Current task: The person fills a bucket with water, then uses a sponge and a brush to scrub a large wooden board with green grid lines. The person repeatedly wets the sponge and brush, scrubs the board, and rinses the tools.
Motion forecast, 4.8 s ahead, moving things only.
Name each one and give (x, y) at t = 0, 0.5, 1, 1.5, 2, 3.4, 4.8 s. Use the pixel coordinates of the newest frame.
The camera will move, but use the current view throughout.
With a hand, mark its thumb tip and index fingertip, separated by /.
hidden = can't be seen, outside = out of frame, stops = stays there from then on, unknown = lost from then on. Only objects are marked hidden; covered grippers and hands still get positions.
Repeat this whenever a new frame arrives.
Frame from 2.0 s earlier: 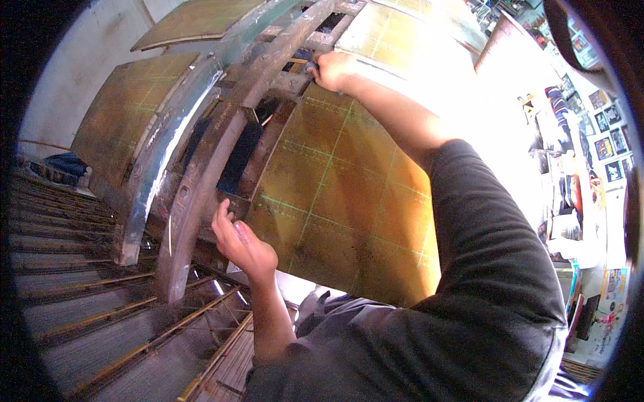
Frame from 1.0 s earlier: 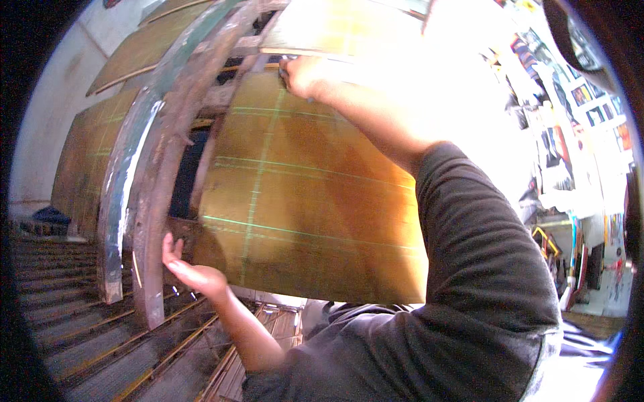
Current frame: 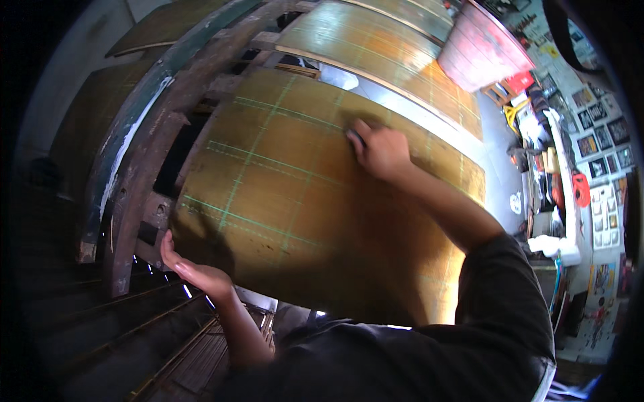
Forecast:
blue-grey sponge: (355, 141) (357, 155) (431, 274) (349, 103) (431, 135) (262, 85) (475, 171)
left hand: (174, 262)/(167, 233) (193, 270)/(180, 247) (333, 261)/(291, 255) (338, 284)/(287, 277) (302, 344)/(276, 339) (413, 341)/(388, 355) (386, 336)/(363, 351)
right hand: (355, 136)/(360, 131) (359, 158)/(359, 153) (433, 274)/(437, 270) (355, 101)/(353, 94) (430, 144)/(427, 138) (264, 87)/(254, 84) (473, 175)/(469, 171)

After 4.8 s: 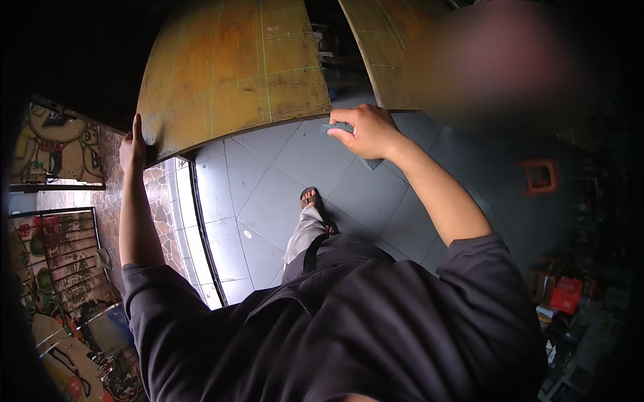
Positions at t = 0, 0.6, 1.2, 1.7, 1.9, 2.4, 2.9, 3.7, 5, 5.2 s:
blue-grey sponge: (347, 136) (390, 143) (348, 154) (328, 151) (330, 67) (252, 177) (275, 148) (309, 59) (152, 162) (183, 10)
left hand: (141, 117)/(139, 134) (355, 172)/(361, 159) (350, 189)/(348, 149) (332, 181)/(317, 145) (289, 173)/(265, 152) (248, 210)/(249, 207) (243, 236)/(244, 231) (237, 233)/(233, 228) (159, 159)/(161, 143) (178, 30)/(186, 7)
right hand: (333, 128)/(336, 122) (429, 115)/(379, 105) (357, 126)/(372, 95) (329, 167)/(318, 151) (325, 83)/(325, 68) (276, 161)/(253, 150) (300, 127)/(276, 115) (327, 70)/(313, 54) (265, 123)/(271, 93) (315, 59)/(327, 47)

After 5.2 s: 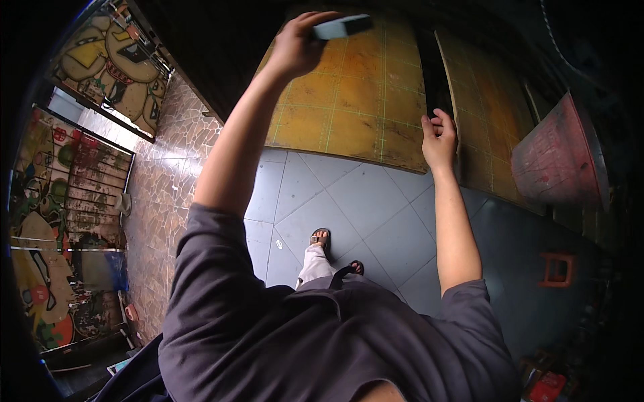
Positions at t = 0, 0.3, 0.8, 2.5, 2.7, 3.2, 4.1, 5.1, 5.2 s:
blue-grey sponge: (339, 27) (360, 109) (335, 51) (173, 150) (365, 131) (203, 156) (442, 135) (343, 90) (442, 110)
left hand: (328, 42)/(343, 26) (339, 105)/(352, 106) (333, 67)/(320, 57) (183, 128)/(178, 131) (365, 148)/(364, 139) (203, 120)/(195, 120) (452, 160)/(438, 142) (135, 124)/(145, 119) (137, 133)/(146, 130)
right hand: (421, 121)/(431, 113) (425, 130)/(433, 126) (423, 132)/(431, 125) (473, 167)/(480, 159) (490, 171)/(497, 163) (522, 202)/(529, 193) (451, 156)/(445, 143) (346, 86)/(357, 83) (438, 114)/(449, 117)

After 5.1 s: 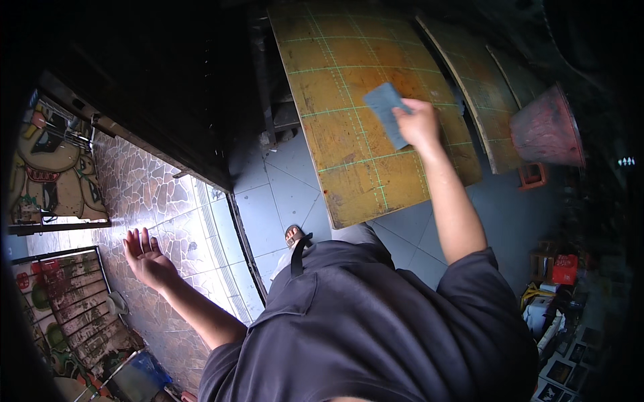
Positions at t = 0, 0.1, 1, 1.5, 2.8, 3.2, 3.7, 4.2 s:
blue-grey sponge: (388, 114) (472, 117) (457, 87) (335, 81) (242, 46) (439, 54) (363, 8) (224, 31)
left hand: (125, 249)/(128, 232) (132, 256)/(136, 241) (146, 238)/(149, 234) (157, 133)/(162, 130) (194, 63)/(209, 66) (163, 82)/(182, 79) (180, 49)/(201, 48) (187, 29)/(205, 29)
right hand: (395, 110)/(399, 102) (472, 122)/(478, 122) (460, 82)/(462, 83) (343, 79)/(346, 72) (262, 45)/(256, 38) (442, 50)/(445, 52) (369, 17)/(370, 20) (243, 28)/(239, 27)

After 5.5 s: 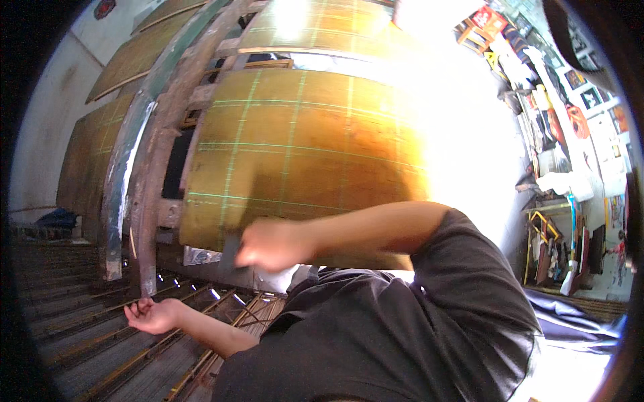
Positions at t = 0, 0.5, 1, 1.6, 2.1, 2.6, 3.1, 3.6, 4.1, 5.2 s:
blue-grey sponge: (233, 259) (476, 114) (382, 216) (387, 254) (422, 234) (456, 172) (437, 116) (433, 122) (451, 126) (464, 17)
left hand: (128, 323)/(124, 305) (219, 355)/(211, 334) (244, 387)/(233, 369) (226, 303)/(226, 273) (238, 295)/(243, 268) (344, 319)/(334, 291) (390, 375)/(365, 363) (443, 356)/(415, 355) (466, 239)/(457, 246) (464, 78)/(449, 70)
right hand: (253, 263)/(255, 260) (474, 113)/(472, 115) (391, 214)/(390, 219) (414, 260)/(408, 249) (434, 237)/(429, 224) (456, 197)/(456, 199) (446, 118)/(443, 116) (441, 132)/(431, 127) (441, 109)/(440, 121) (467, 14)/(460, 7)

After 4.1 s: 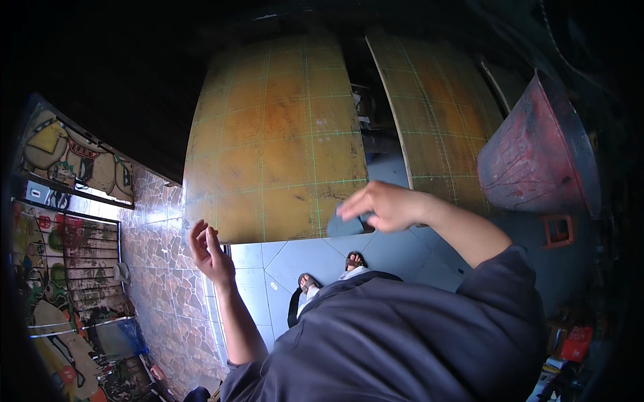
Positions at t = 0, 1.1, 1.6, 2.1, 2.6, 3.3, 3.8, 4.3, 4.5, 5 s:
blue-grey sponge: (348, 223) (559, 249) (588, 206) (590, 128) (435, 63) (270, 65) (254, 49) (236, 33) hidden hidden
red paint-stained bucket: (538, 151) (538, 151) (542, 152) (502, 97) (281, 80) (251, 90) (244, 92) (273, 102) stops
left hand: (205, 232)/(200, 222) (387, 175)/(390, 156) (540, 117)/(531, 134) (449, 1)/(460, 26) (151, 86)/(169, 93) (146, 122)/(164, 130) (158, 106)/(173, 116) (159, 72)/(123, 78) (255, 39)/(216, 12) (229, 58)/(227, 36)
right hand: (368, 206)/(345, 200) (566, 250)/(571, 238) (586, 173)/(582, 178) (579, 88)/(575, 90) (397, 29)/(396, 38) (293, 51)/(249, 50) (311, 92)/(312, 93) (258, 18)/(214, 24) (241, 26)/(222, 19) (252, 47)/(214, 36)

